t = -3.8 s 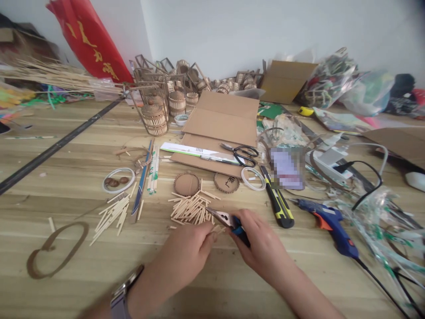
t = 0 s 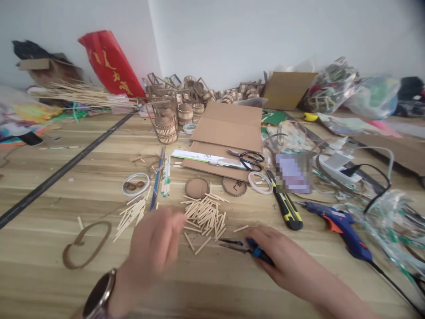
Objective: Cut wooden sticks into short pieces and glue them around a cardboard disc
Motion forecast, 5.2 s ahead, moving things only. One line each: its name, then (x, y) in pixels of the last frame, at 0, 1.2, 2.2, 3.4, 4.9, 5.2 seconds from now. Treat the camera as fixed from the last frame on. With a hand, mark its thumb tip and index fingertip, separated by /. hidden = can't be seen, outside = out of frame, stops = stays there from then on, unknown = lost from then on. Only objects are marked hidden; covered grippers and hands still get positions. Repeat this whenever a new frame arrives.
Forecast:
blue-handled pliers: (254, 249) (237, 245) (243, 241) stops
long wooden chopstick: hidden hidden hidden hidden (207, 212) (217, 224)
long wooden chopstick: hidden hidden hidden hidden (208, 213) (216, 221)
clear and green chopstick wrapper: (167, 173) (164, 167) (229, 181) (293, 222) (391, 203) hidden
wrapped pair of chopsticks: (163, 175) (161, 164) (161, 173) stops
right hand: (262, 253)/(245, 246) (233, 249)/(227, 241) (254, 220)/(244, 210) (292, 208)/(283, 232) (407, 194)/(368, 206) (225, 233)/(221, 244)

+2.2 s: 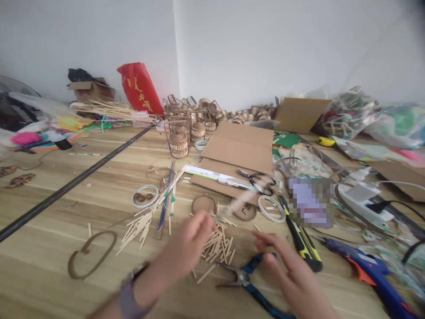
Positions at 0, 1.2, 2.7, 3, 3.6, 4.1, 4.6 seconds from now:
long wooden chopstick: hidden hidden (213, 235) (223, 251) (224, 221) (227, 317) (284, 244)
long wooden chopstick: hidden hidden (214, 237) (223, 249) (221, 216) stops
clear and green chopstick wrapper: (238, 204) (309, 262) outside hidden hidden hidden hidden
left hand: (206, 212)/(206, 227) (235, 251)/(239, 274) (193, 200)/(193, 209) (206, 211)/(205, 219) (198, 241)/(197, 263) (211, 252)/(216, 260) (217, 223)/(221, 235)
right hand: (263, 253)/(253, 238) (307, 245)/(297, 273) outside/(403, 254) (230, 263)/(226, 275) (242, 239)/(238, 247) outside (273, 271)/(265, 279)

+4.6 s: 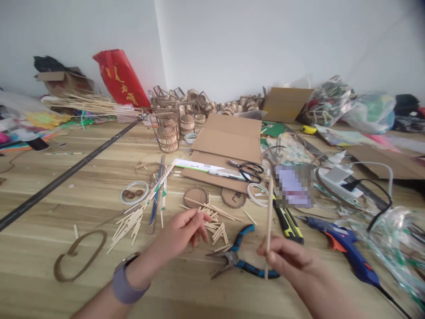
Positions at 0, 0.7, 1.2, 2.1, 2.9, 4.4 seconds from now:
blue-handled pliers: (237, 257) (237, 257) (237, 257) (239, 258) (241, 233) (236, 241)
short wooden stick piece: hidden hidden (217, 238) (208, 225) (203, 224) (216, 250)
long wooden chopstick: (269, 226) (237, 215) (216, 206) (203, 196) (208, 198) (228, 222)
left hand: (207, 213)/(213, 224) (238, 238)/(240, 259) (227, 225)/(230, 236) (215, 213)/(215, 222) (213, 217)/(213, 223) (230, 243)/(218, 262)
right hand: (259, 250)/(253, 259) (228, 232)/(230, 243) (218, 248)/(218, 219) (254, 279)/(231, 243) (242, 231)/(242, 245) (239, 258)/(228, 257)

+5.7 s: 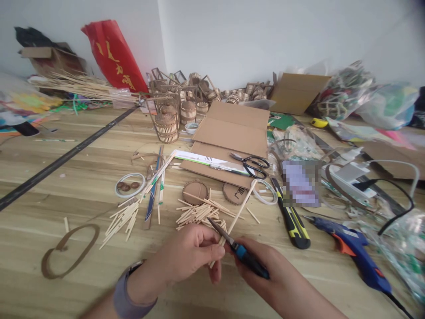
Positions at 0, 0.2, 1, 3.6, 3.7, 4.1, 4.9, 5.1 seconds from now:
blue-handled pliers: (240, 253) (240, 250) hidden (239, 241) (246, 240) (269, 240) (238, 267) (239, 269)
long wooden chopstick: (234, 222) (234, 221) (238, 222) (262, 228) (257, 229) (263, 227) (253, 234) (250, 236)
left hand: (230, 249)/(224, 266) (231, 246)/(229, 262) (236, 241)/(232, 260) (218, 245)/(222, 254) (224, 245)/(225, 260) (221, 227)/(219, 244) (236, 246)/(225, 255) (237, 249)/(226, 256)

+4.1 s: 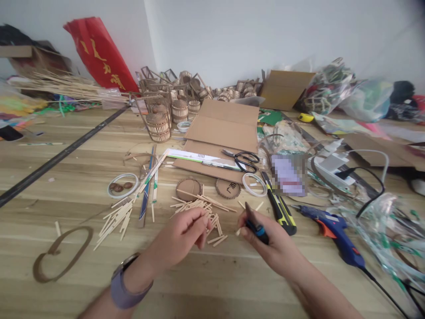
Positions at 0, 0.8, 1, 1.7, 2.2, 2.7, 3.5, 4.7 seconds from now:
blue-handled pliers: (257, 229) (230, 256) (231, 257) (237, 243) (234, 243) (245, 240) (238, 251) (237, 252)
short wooden stick piece: hidden hidden hidden (214, 234) (215, 239) (204, 230) (215, 254) (218, 248)
long wooden chopstick: (251, 217) (243, 225) (240, 226) (216, 212) (216, 212) (210, 207) (228, 231) (232, 229)
left hand: (212, 220)/(210, 236) (226, 236)/(217, 246) (227, 238)/(218, 247) (222, 228)/(221, 235) (224, 234)/(221, 239) (214, 222)/(213, 236) (225, 252)/(229, 266) (223, 249)/(216, 280)
right hand: (238, 228)/(241, 235) (243, 262)/(222, 238) (244, 263)/(218, 231) (218, 247)/(225, 217) (223, 245)/(224, 221) (235, 249)/(233, 253) (230, 267)/(227, 270) (229, 259)/(226, 264)

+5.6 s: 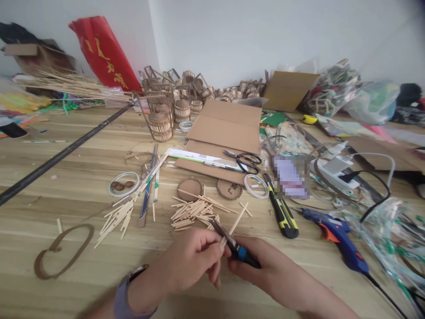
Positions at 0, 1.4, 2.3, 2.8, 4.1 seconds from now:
blue-handled pliers: (239, 252) (238, 233) (236, 248) (244, 239) (232, 256)
short wooden stick piece: (221, 245) hidden hidden (218, 241) (213, 228)
long wooden chopstick: (233, 229) (240, 231) (230, 234) (223, 236) (214, 217)
right hand: (231, 264)/(229, 267) (232, 232)/(234, 236) (230, 249)/(223, 243) (228, 240)/(229, 224) (232, 252)/(214, 251)

